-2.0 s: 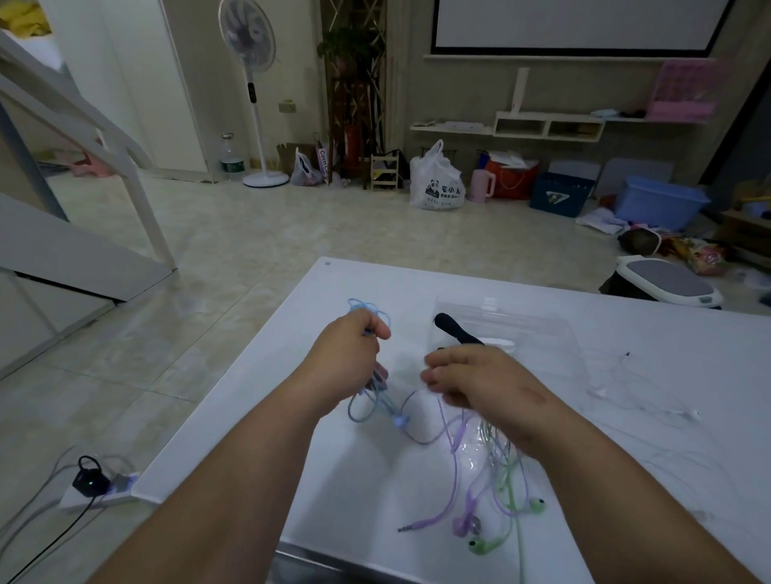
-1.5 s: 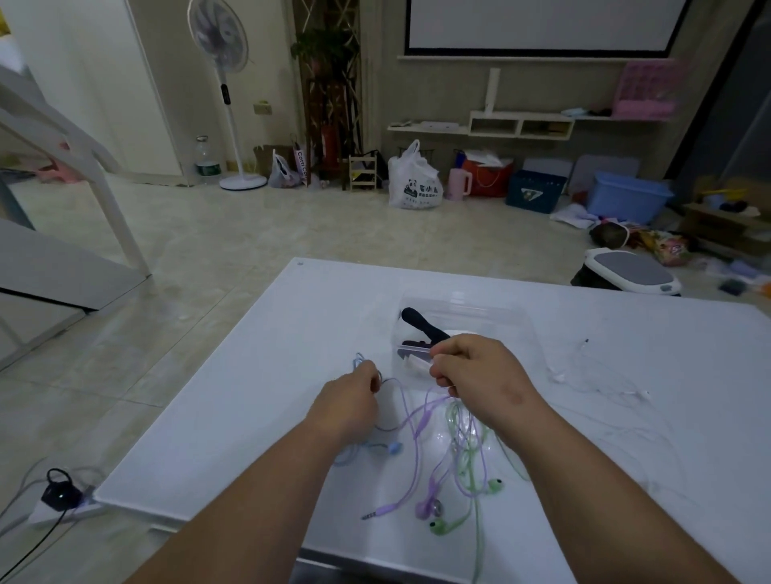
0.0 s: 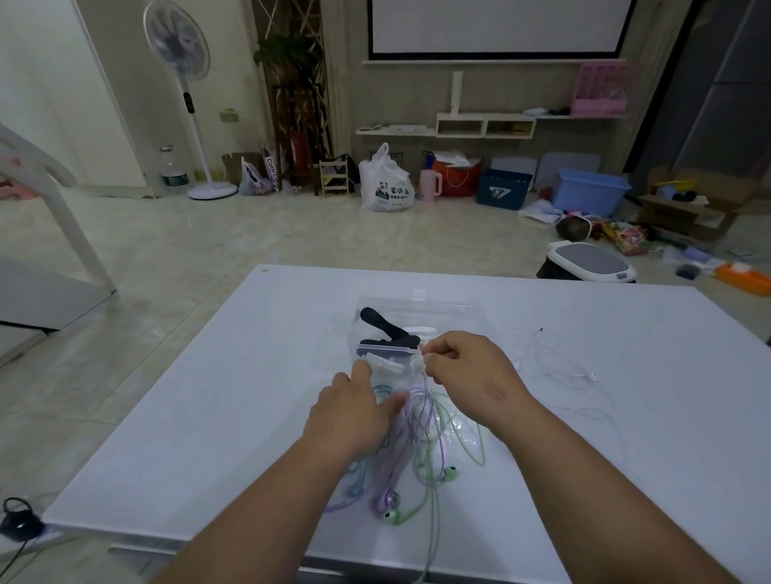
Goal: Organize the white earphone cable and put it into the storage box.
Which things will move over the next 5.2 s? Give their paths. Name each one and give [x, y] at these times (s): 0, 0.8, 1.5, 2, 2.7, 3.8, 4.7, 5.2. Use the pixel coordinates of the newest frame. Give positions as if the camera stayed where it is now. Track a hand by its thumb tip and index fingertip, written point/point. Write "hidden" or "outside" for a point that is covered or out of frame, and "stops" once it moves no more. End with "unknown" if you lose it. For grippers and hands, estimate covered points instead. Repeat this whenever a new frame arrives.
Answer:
blue earphone cable: [367, 446] [332, 421] [332, 421] [332, 421] [332, 421] [353, 407] [339, 448] [324, 435]
white earphone cable: [590, 427] [590, 427] [558, 483] [556, 422] [469, 372] [187, 334] [231, 353] [209, 353]
purple earphone cable: [404, 448] [361, 478] stops
left hand: [404, 389]/[370, 374] [456, 375]/[461, 379] [505, 432]/[519, 426] [532, 439]/[543, 402] [473, 384]/[468, 368] [252, 346]/[245, 333] [276, 363]/[280, 354] [272, 351]/[275, 358]
right hand: [432, 353]/[419, 355] [506, 400]/[502, 385] [568, 462]/[562, 456] [544, 387]/[551, 379] [471, 323]/[479, 317] [319, 427]/[290, 427] [335, 408]/[330, 424] [304, 323]/[295, 331]

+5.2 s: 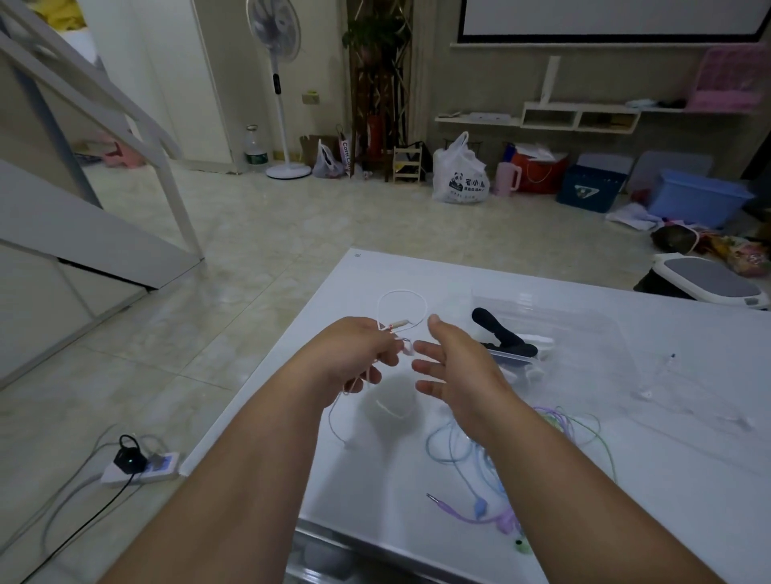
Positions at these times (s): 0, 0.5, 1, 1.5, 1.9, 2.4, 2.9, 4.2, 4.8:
white earphone cable: [385, 349] [359, 340] [369, 344] [390, 365] [397, 362] [389, 347] [386, 349] [399, 348] [386, 324]
left hand: [397, 345]/[397, 352] [365, 326]/[359, 338] [355, 318]/[357, 343] [369, 342]/[399, 318] [380, 362]/[403, 369] [397, 322]/[396, 336] [379, 279]/[376, 302] [362, 315]/[381, 275] [333, 273]/[342, 290]
right hand: [430, 319]/[416, 326] [434, 343]/[425, 351] [463, 325]/[453, 330] [449, 326]/[437, 332] [454, 316]/[443, 322] [455, 314]/[444, 322] [430, 335]/[436, 352] [489, 303]/[479, 310] [503, 302]/[497, 304]

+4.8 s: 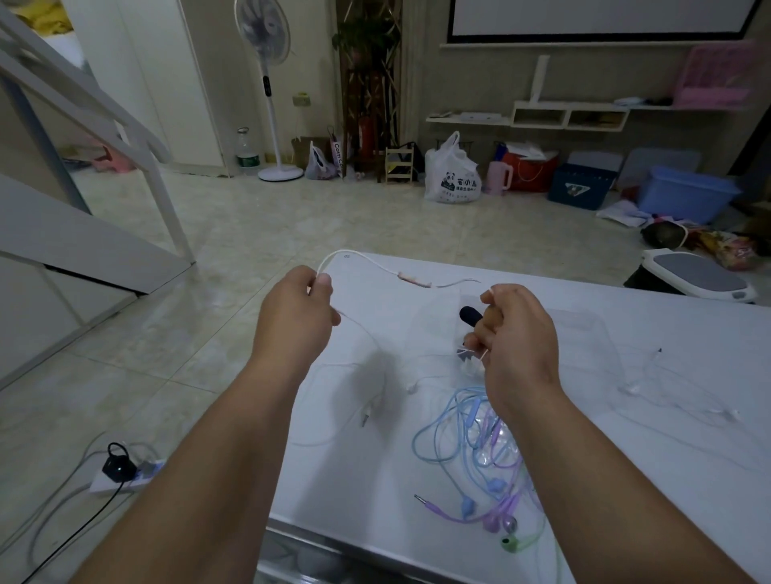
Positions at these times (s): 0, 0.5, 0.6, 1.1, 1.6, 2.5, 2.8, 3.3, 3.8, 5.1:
white earphone cable: [373, 325] [370, 325] [366, 319] [370, 319] [378, 314] [394, 346] [380, 347] [389, 351] [390, 356] [421, 363]
left hand: [319, 275]/[329, 292] [337, 249]/[354, 277] [339, 245]/[356, 271] [332, 241]/[356, 252] [320, 237]/[342, 246] [388, 351]/[396, 353] [330, 260]/[346, 284] [301, 270]/[316, 294] [295, 283]/[294, 315] [363, 417]/[343, 405]
right hand: [491, 300]/[483, 302] [470, 296]/[461, 318] [466, 292]/[467, 328] [423, 335]/[429, 342] [398, 333]/[394, 348] [425, 309]/[418, 322] [447, 313]/[435, 320] [514, 292]/[495, 290] [552, 282]/[532, 281] [500, 280]/[495, 279]

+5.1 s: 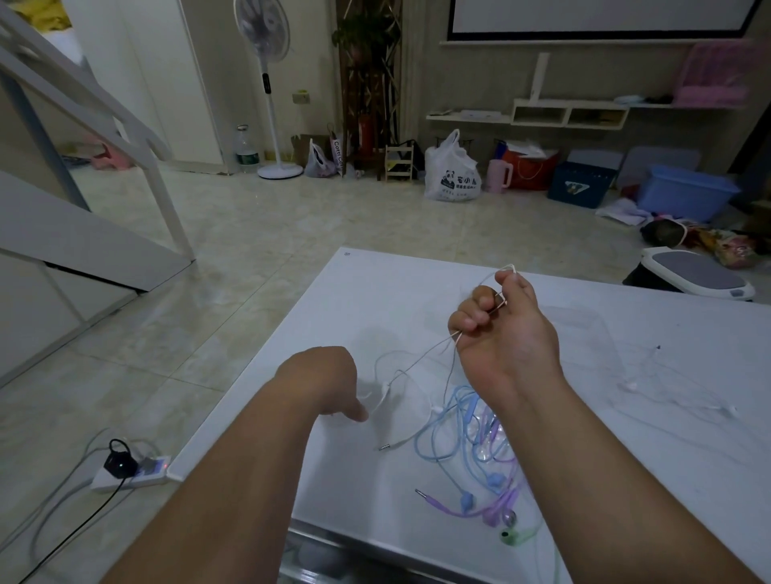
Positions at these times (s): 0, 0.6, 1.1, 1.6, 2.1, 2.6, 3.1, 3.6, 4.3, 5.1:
white earphone cable: [422, 359] [424, 365] [427, 360] [415, 360] [402, 351] [372, 343] [391, 352] [390, 336] [393, 287] [377, 288]
left hand: [364, 413]/[344, 401] [396, 396]/[391, 384] [389, 385]/[371, 382] [376, 325]/[387, 339] [355, 289]/[375, 298] [308, 261]/[333, 265] [295, 330]/[277, 313] [383, 337]/[395, 343] [337, 273]/[343, 286] [351, 315]/[359, 319]
right hand: [501, 277]/[496, 276] [485, 284]/[481, 282] [492, 280]/[488, 279] [481, 286]/[468, 289] [459, 297]/[456, 297] [397, 351]/[392, 359] [412, 324]/[410, 341] [405, 323]/[399, 339] [429, 332]/[421, 349] [431, 321]/[417, 338]

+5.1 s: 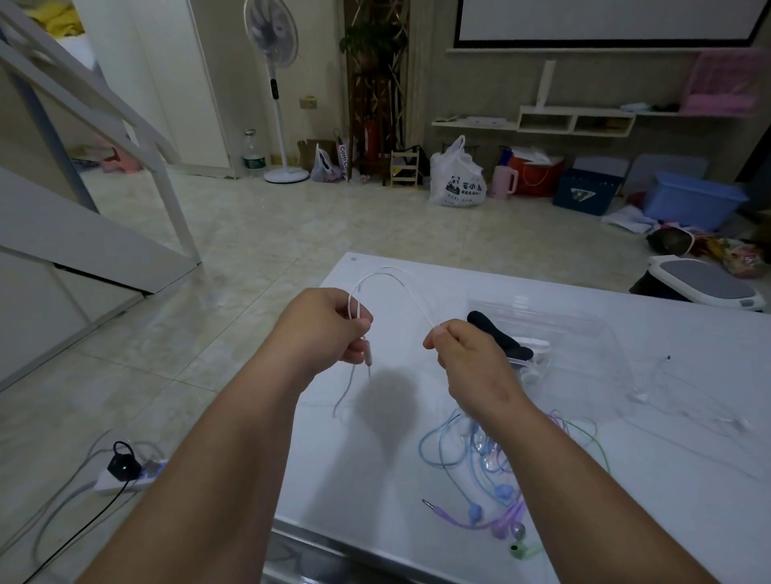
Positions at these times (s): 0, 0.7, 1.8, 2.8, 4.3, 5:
white earphone cable: [385, 295] [372, 328] [371, 328] [367, 357] [419, 350] [434, 332]
left hand: [359, 322]/[367, 326] [324, 259]/[342, 276] [317, 273]/[321, 284] [329, 263]/[347, 294] [420, 311]/[400, 329] [401, 309]/[411, 312]
right hand: [439, 329]/[425, 346] [389, 368]/[387, 381] [414, 353]/[451, 388] [394, 368]/[407, 393] [447, 317]/[434, 323] [484, 306]/[472, 322]

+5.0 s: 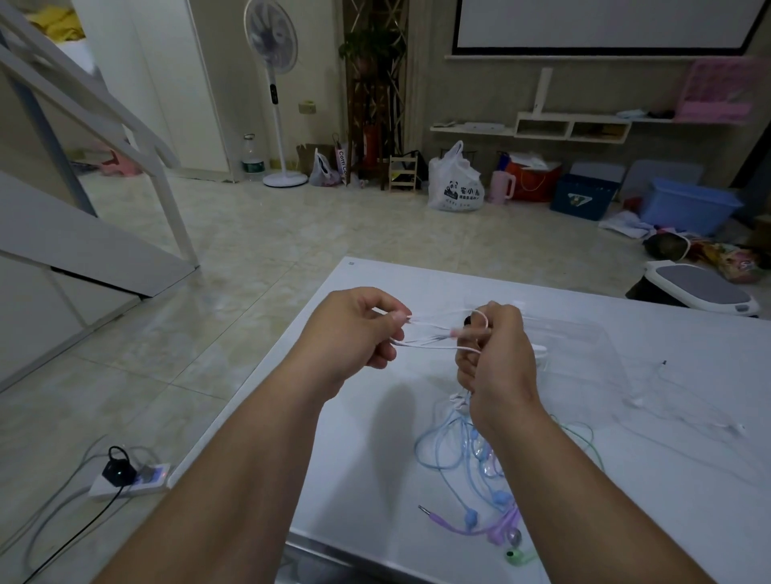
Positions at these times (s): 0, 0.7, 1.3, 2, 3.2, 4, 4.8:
white earphone cable: [431, 337] [406, 356] [399, 352] [444, 306] [429, 325] [414, 383] [427, 443]
left hand: [398, 314]/[408, 318] [377, 324]/[394, 322] [369, 325]/[383, 322] [388, 312]/[402, 312] [413, 316]/[442, 309] [405, 346]/[424, 350] [427, 420]/[429, 370]
right hand: [481, 311]/[468, 328] [419, 337]/[403, 372] [419, 359]/[407, 385] [459, 320]/[447, 340] [434, 332]/[424, 353] [521, 338]/[500, 338] [563, 358]/[544, 355]

